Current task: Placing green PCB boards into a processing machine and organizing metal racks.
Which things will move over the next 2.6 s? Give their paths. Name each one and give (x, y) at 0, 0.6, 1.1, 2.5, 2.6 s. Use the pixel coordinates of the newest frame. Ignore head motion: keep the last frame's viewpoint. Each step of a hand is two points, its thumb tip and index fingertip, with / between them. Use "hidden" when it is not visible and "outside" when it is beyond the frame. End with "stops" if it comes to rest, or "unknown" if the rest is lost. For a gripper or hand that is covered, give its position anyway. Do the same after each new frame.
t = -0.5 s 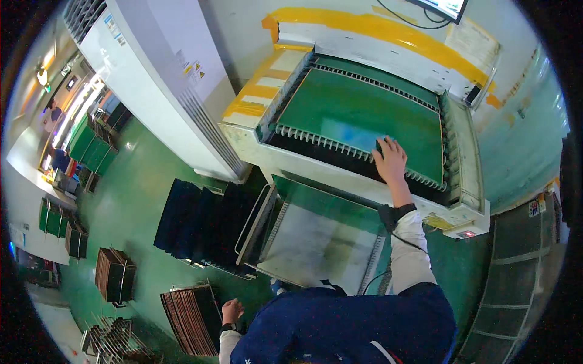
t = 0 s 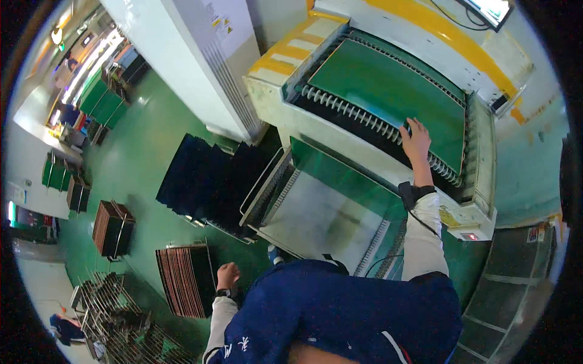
green PCB board: (392, 98) (378, 88) stops
green PCB board: (349, 181) (337, 177) (330, 177) (373, 158) (369, 162)
left hand: (232, 263)/(234, 265) (235, 264)/(237, 264) (239, 266)/(240, 268) (240, 248)/(241, 251) (240, 247)/(242, 250)
right hand: (404, 128)/(410, 119) (355, 176)/(359, 169) (355, 177)/(363, 173) (406, 199)/(400, 196) (404, 203)/(397, 201)

